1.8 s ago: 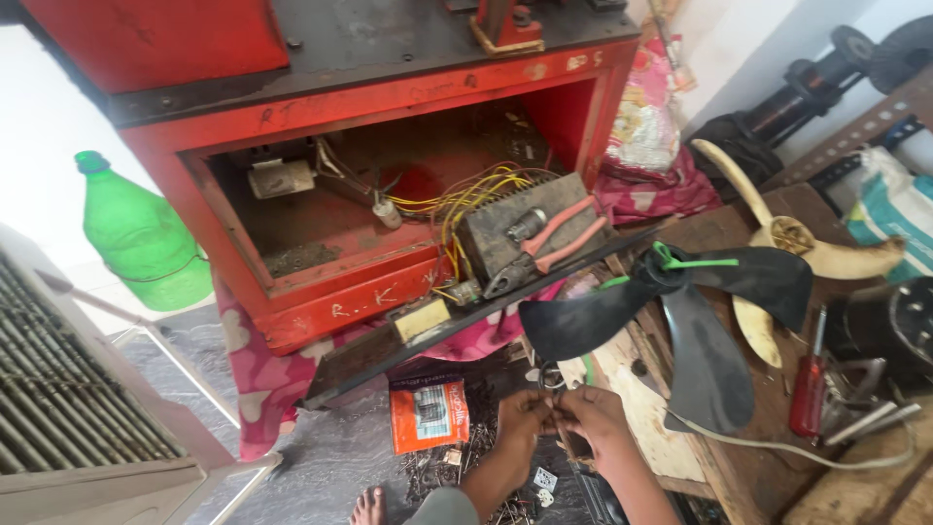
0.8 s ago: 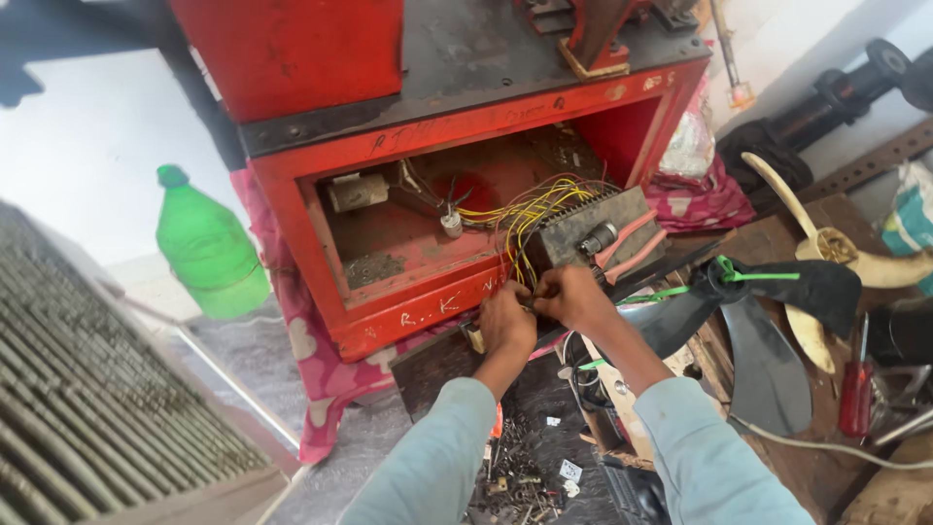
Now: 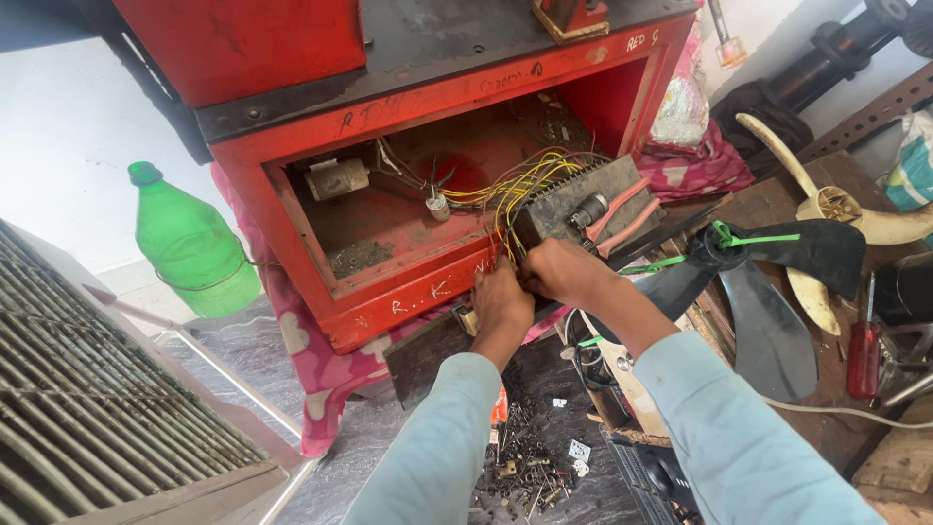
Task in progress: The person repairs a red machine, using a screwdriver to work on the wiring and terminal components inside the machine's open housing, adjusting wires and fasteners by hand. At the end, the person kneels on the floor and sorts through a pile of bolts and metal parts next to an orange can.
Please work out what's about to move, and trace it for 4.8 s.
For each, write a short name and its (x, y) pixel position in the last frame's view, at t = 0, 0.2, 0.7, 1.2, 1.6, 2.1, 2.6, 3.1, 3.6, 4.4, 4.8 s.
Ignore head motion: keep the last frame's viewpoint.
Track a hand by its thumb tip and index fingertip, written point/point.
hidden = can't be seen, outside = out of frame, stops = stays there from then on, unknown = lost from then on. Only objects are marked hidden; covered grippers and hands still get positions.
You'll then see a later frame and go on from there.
left hand: (525, 295)/(511, 274) (521, 297)/(509, 272) (510, 289)/(501, 272) (507, 287)/(500, 272) (504, 285)/(503, 276) (505, 286)/(502, 276) (506, 288)/(503, 279) (504, 288)/(503, 275) (507, 289)/(504, 273) (512, 288)/(503, 274) (505, 283)/(495, 272)
right hand: (533, 283)/(532, 278) (536, 282)/(529, 281) (525, 280)/(518, 280) (525, 281)/(519, 278) (533, 278)/(516, 281) (533, 278)/(511, 281) (531, 282)/(517, 281) (530, 282)/(516, 279) (535, 278)/(522, 279) (526, 277)/(513, 276) (523, 275)/(522, 270)

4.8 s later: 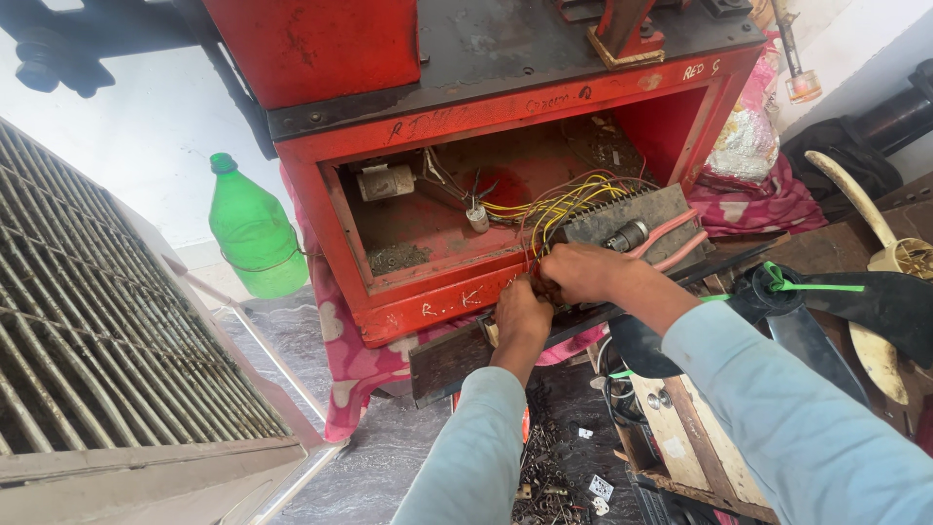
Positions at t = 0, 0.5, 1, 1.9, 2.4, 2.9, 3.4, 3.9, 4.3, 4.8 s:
red-handled screwdriver: outside outside outside outside outside outside (904, 401) (918, 254) (615, 211) (580, 186)
thin brown wire: (528, 255) (527, 257) (527, 256) (527, 256) (524, 254) (506, 250) (499, 245) (507, 248) (524, 257) (521, 256)
left hand: (542, 301)/(534, 288) (546, 301)/(544, 293) (548, 298)/(547, 293) (545, 299)/(545, 294) (543, 298)/(541, 291) (521, 291)/(516, 285) (509, 286)/(502, 285) (518, 287)/(513, 286) (544, 301)/(543, 293) (543, 303)/(540, 295)
right hand: (560, 294)/(561, 290) (567, 294)/(563, 290) (570, 298)/(562, 294) (571, 302)/(562, 296) (573, 297)/(560, 285) (831, 289)/(841, 283) (870, 405)/(872, 407) (847, 258)/(839, 261) (597, 197)/(604, 180) (549, 137)/(558, 131)

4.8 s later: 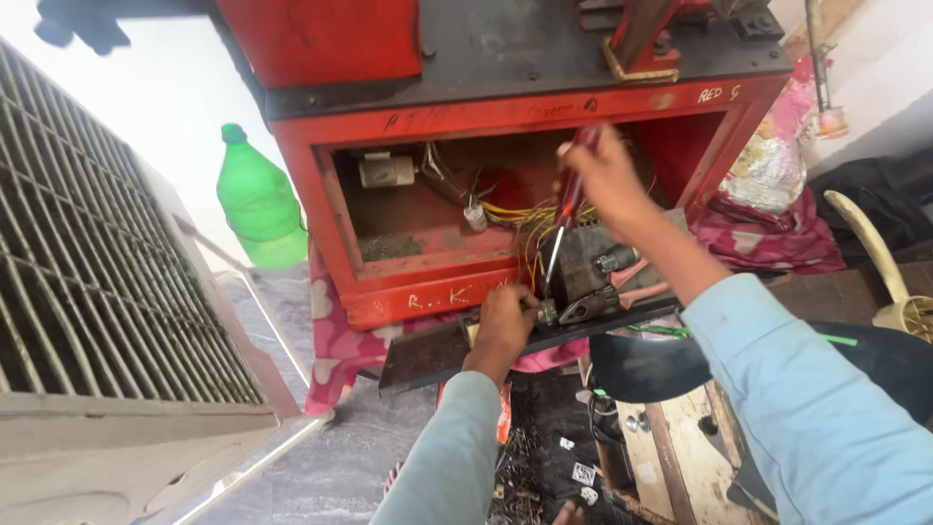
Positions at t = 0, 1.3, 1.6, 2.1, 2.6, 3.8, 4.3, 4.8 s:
red-handled screwdriver: (569, 204) (560, 217) (561, 218) (567, 221) (575, 222) (572, 221) (574, 224) (600, 230)
right hand: (558, 149)/(569, 143) (544, 168)/(557, 165) (544, 169)/(559, 167) (549, 167)/(564, 165) (565, 167)/(582, 166) (561, 166)/(576, 163) (564, 169)/(580, 167) (565, 175)/(581, 174)

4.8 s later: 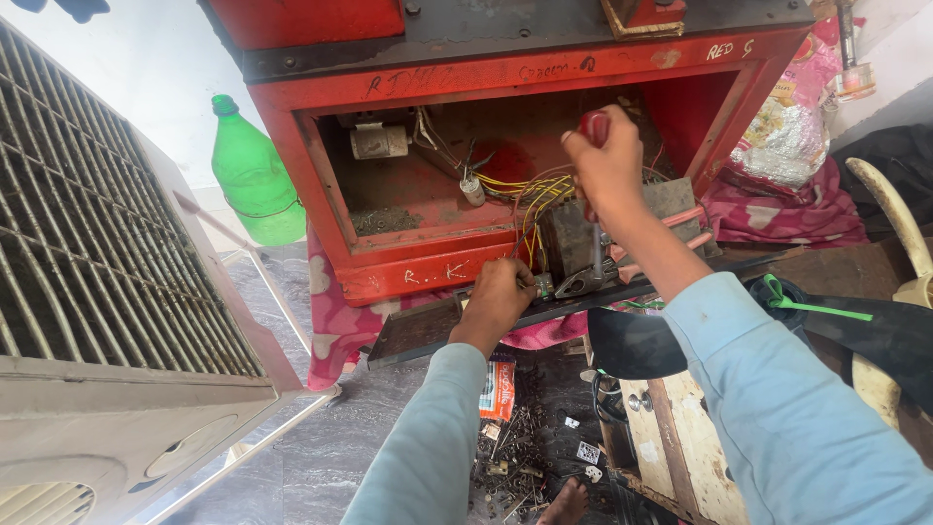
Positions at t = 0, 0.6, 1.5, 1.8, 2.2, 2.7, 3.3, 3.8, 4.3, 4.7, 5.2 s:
red-handled screwdriver: (592, 197) (578, 213) (526, 236) (528, 253) (537, 244) (547, 244) (540, 257) (538, 267) (543, 278) (543, 276) (549, 273)
left hand: (534, 293)/(529, 284) (528, 288)/(527, 273) (525, 281)/(525, 275) (523, 268)/(515, 264) (523, 261)/(515, 256) (528, 265)/(529, 259) (521, 274)/(521, 256) (506, 272)/(510, 257) (526, 286)/(523, 265) (524, 283)/(527, 260) (527, 278)/(532, 268)
right hand: (563, 143)/(580, 143) (519, 180)/(534, 183) (529, 242)/(531, 230) (536, 275)/(531, 260) (529, 269)/(526, 257) (538, 271)/(543, 256) (541, 277)/(547, 262) (547, 282)/(549, 267) (550, 292)/(549, 276) stops

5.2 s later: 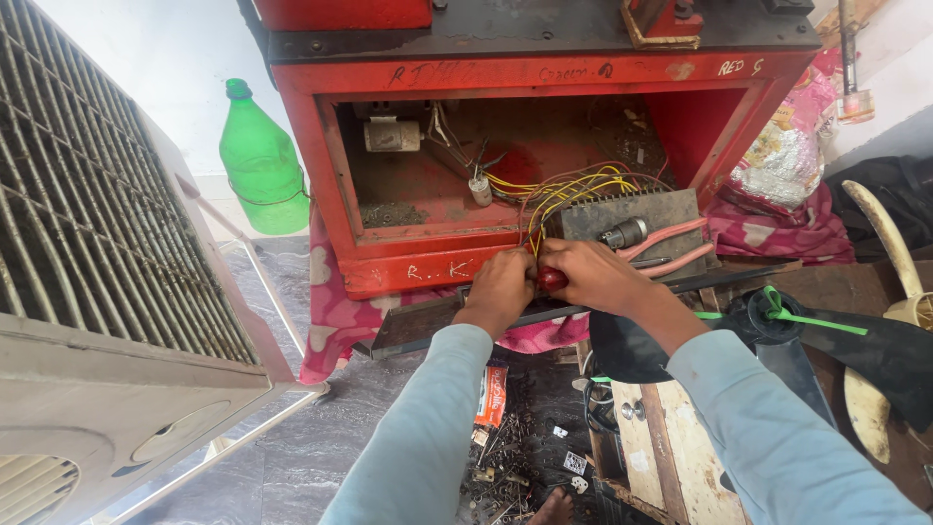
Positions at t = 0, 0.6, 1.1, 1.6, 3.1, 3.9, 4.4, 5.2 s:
red-handled screwdriver: (551, 277) (573, 205) (566, 187) (586, 162) (572, 184) (569, 191) (556, 198) (539, 193)
right hand: (556, 291)/(554, 275) (539, 200)/(573, 189) (530, 178)/(562, 170) (539, 141)/(569, 143) (544, 121)/(570, 135) (545, 122)/(572, 140) (526, 135)/(553, 153) (526, 144)/(542, 132)

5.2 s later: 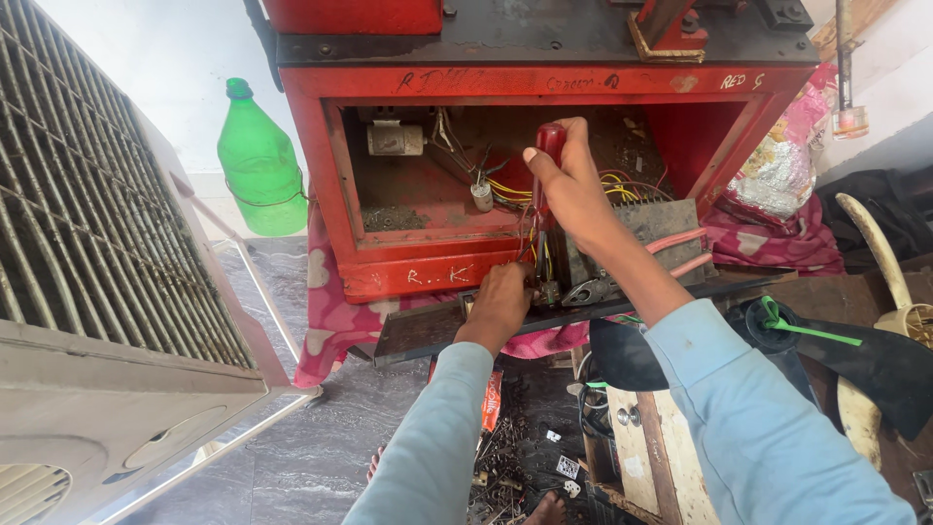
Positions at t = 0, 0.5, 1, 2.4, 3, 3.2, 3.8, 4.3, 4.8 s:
right hand: (530, 153)/(546, 140) (527, 160)/(544, 145) (527, 159)/(554, 141) (508, 167)/(535, 131) (510, 169)/(525, 137) (510, 169)/(508, 135) (509, 167)/(520, 137) (520, 169)/(520, 144) (525, 176)/(528, 143)

